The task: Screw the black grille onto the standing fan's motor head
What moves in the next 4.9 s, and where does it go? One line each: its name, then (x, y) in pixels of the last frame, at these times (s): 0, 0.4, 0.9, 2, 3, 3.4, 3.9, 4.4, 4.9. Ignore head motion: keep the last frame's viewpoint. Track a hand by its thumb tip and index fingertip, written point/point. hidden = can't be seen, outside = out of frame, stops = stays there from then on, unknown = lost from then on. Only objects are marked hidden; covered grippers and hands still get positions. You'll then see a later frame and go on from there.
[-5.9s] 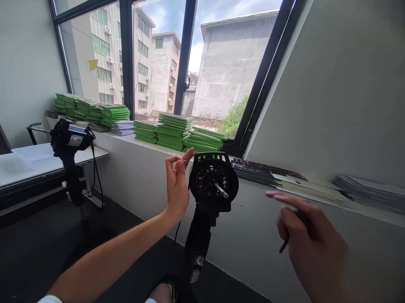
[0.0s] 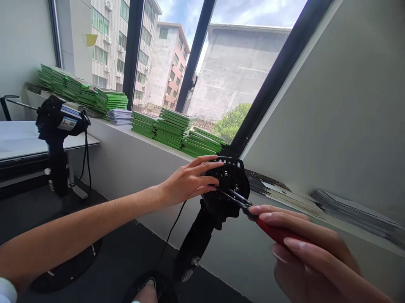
red-handled screwdriver: hidden (263, 214) (255, 204) (254, 189) (249, 181) (249, 185) (252, 184) (251, 196) (256, 190)
left hand: (215, 189)/(218, 185) (212, 187)/(216, 184) (210, 190)/(217, 187) (210, 188)/(216, 186) (210, 187)/(215, 183) (206, 192)/(211, 190) (213, 176)/(209, 152) (215, 170)/(212, 151) (215, 172)/(206, 153)

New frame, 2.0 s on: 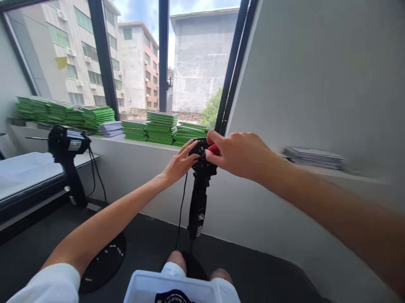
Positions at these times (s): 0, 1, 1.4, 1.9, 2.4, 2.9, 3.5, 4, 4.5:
left hand: (196, 160)/(200, 158) (196, 160)/(199, 157) (195, 164)/(197, 162) (196, 152)/(191, 138) (197, 148)/(193, 137) (197, 150)/(190, 139) (195, 153)/(188, 141) (196, 161)/(198, 156) (197, 161)/(197, 155)
right hand: (206, 150)/(212, 145) (207, 148)/(213, 142) (208, 144)/(218, 144) (206, 149)/(213, 145) (206, 153)/(214, 149) (208, 149)/(218, 149) (211, 147)/(223, 145) (209, 156)/(214, 147) (207, 156)/(214, 151)

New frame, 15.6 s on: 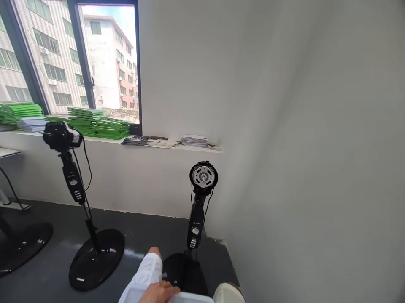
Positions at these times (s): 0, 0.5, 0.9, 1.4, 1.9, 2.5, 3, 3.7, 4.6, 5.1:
red-handled screwdriver: hidden outside outside outside (221, 283) (221, 264) (233, 211) (228, 192) (227, 188) (227, 185)
round black plastic grille: hidden outside outside (169, 276) (181, 294) (195, 233) (205, 194) (206, 178) (207, 176) (209, 175)
white plastic tray: (170, 297) outside outside outside outside outside outside hidden hidden hidden
left hand: (168, 292)/(178, 293) outside/(187, 302) outside (163, 273)/(163, 267) (174, 292)/(180, 271) (183, 232)/(183, 219) (194, 190)/(193, 183) (196, 174)/(195, 171) (200, 173)/(196, 162) (203, 172)/(200, 160)

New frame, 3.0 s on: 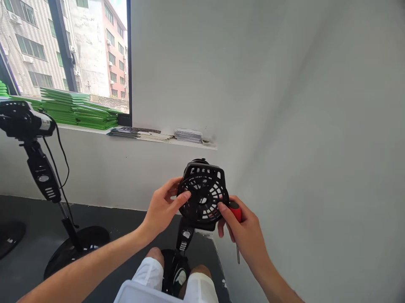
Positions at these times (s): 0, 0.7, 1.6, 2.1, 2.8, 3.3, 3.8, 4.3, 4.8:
red-handled screwdriver: (235, 217) (227, 192) (225, 186) (224, 183) (225, 190) (210, 200) (210, 207) (212, 202) (208, 193)
round black plastic grille: (203, 198) (203, 176) (203, 173) (205, 172) (206, 173) (201, 175) (201, 177) (198, 176) (207, 169)
left hand: (190, 192)/(188, 182) (192, 171)/(190, 167) (195, 169)/(191, 156) (199, 168)/(196, 155) (195, 171)/(190, 152) (190, 163)/(190, 152) (195, 164)/(200, 157) (193, 167)/(196, 157) (198, 161)/(196, 149)
right hand: (218, 201)/(216, 205) (214, 180)/(219, 193) (215, 175)/(217, 168) (215, 172)/(216, 168) (222, 184)/(220, 171) (194, 201)/(212, 181) (200, 203)/(211, 190) (196, 200)/(220, 183) (204, 187)/(210, 176)

